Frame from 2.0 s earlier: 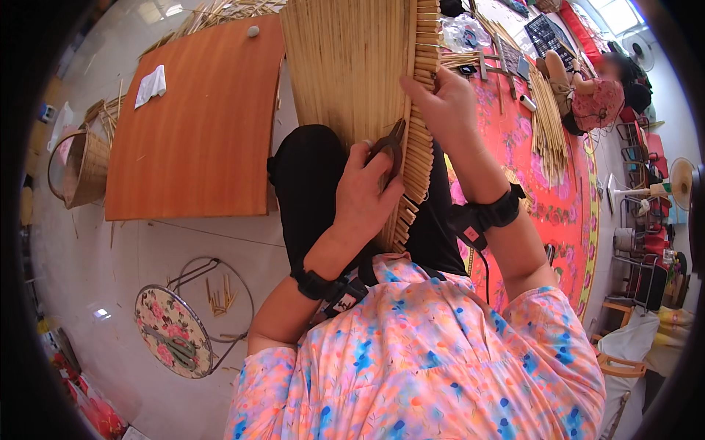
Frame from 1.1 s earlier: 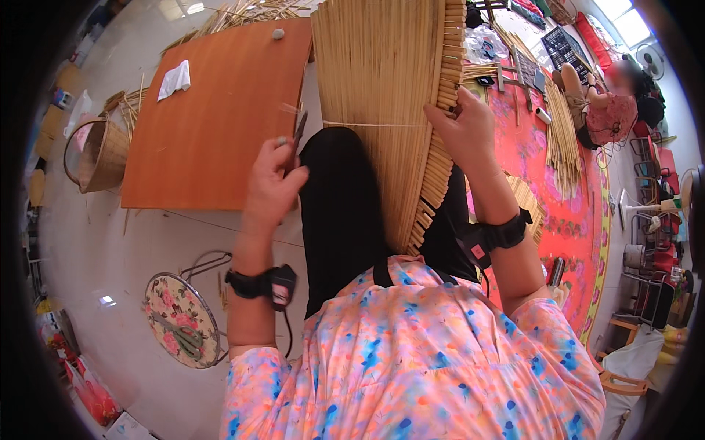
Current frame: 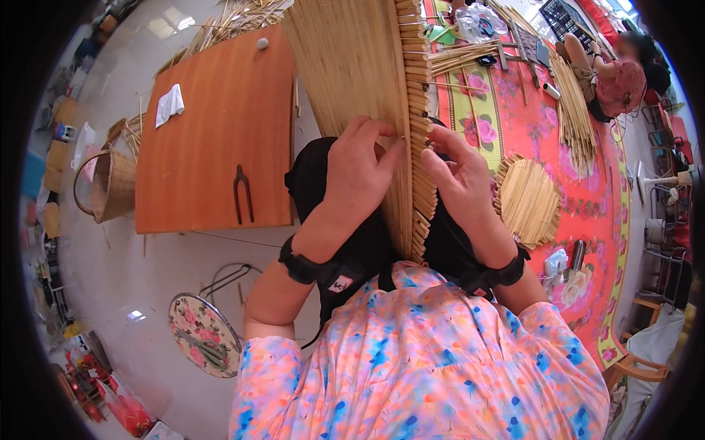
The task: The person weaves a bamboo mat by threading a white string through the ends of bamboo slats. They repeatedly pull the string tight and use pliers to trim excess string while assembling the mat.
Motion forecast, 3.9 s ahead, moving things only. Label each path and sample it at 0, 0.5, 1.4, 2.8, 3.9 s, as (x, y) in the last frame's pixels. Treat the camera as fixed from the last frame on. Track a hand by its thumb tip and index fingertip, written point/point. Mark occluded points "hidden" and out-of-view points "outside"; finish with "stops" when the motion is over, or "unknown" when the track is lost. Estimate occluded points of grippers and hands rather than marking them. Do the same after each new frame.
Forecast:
bamboo slat mat: (369, 82) (364, 92) (348, 70) (353, 95) (353, 95)
white string: (394, 137) (365, 147) (167, 188) (289, 233) (264, 204)
left hand: (394, 147)/(389, 136) (341, 136)/(338, 143) unknown
right hand: (420, 155)/(425, 128) (394, 172)/(408, 134) (387, 186)/(392, 134) (330, 243)/(312, 200) (331, 226)/(313, 226)

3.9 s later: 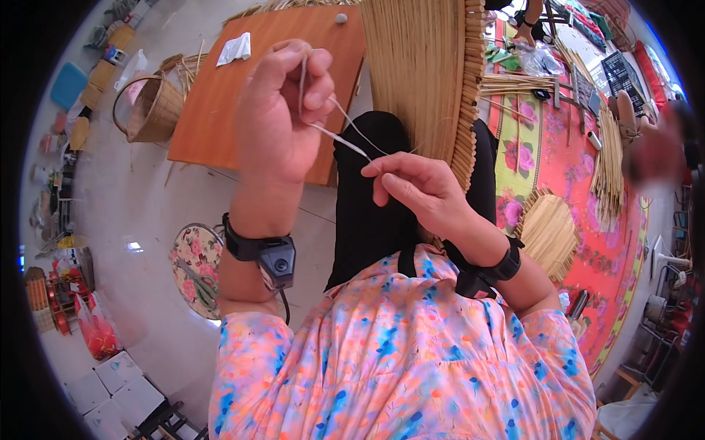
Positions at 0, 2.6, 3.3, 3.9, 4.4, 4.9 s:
white string: (334, 132) (361, 191) (439, 124) stops
left hand: (289, 47)/(303, 56) (132, 224)/(144, 201) (410, 138)/(419, 126) (417, 137)/(423, 126) (415, 138)/(422, 126) (410, 135)/(421, 124)
right hand: (381, 178)/(364, 174) (449, 149)/(461, 127) (455, 150)/(463, 131) stops

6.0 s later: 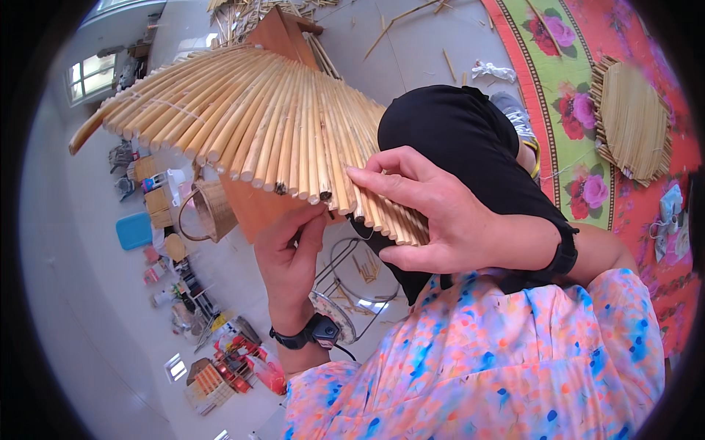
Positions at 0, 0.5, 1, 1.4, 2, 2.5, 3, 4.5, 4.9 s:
bamboo slat mat: (275, 121) (279, 115) (267, 124) (266, 126) (265, 127) (265, 126) (264, 126) (197, 249) (273, 159)
left hand: (319, 220)/(319, 207) (314, 227)/(312, 214) (321, 223)/(322, 210) (330, 215)/(328, 206) (325, 219)/(325, 214) (327, 219)/(328, 211) (329, 213)/(327, 198) (235, 309)/(203, 286) (305, 234)/(287, 209)
right hand: (390, 246)/(354, 173) (392, 255)/(356, 166) (396, 251)/(347, 172) (397, 253)/(350, 173) (395, 258)/(347, 170) (394, 255)/(346, 171) (395, 250)/(347, 168) (347, 252)/(272, 275) (392, 213)/(400, 187)

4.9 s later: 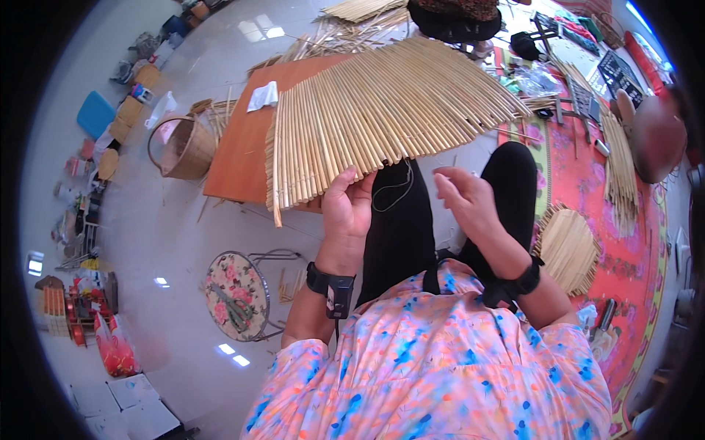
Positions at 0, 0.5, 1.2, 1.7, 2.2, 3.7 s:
bamboo slat mat: (380, 110) (461, 96) (493, 146) (467, 154) (453, 144) (446, 149)
dark metal pliers: (316, 182) (316, 182) (323, 176) (333, 166) (449, 168) (382, 148)
white string: (391, 196) hidden hidden hidden hidden (406, 119)
left hand: (350, 169)/(340, 150) (454, 172)/(457, 151) (329, 188)/(317, 180) (330, 172)/(338, 174) (451, 184)/(457, 178) (389, 170)/(387, 174)
right hand: (435, 177)/(435, 176) (515, 121)/(508, 127) (526, 96)/(528, 109) (488, 125)/(491, 133) (473, 125)/(476, 130) (464, 108)/(482, 100)

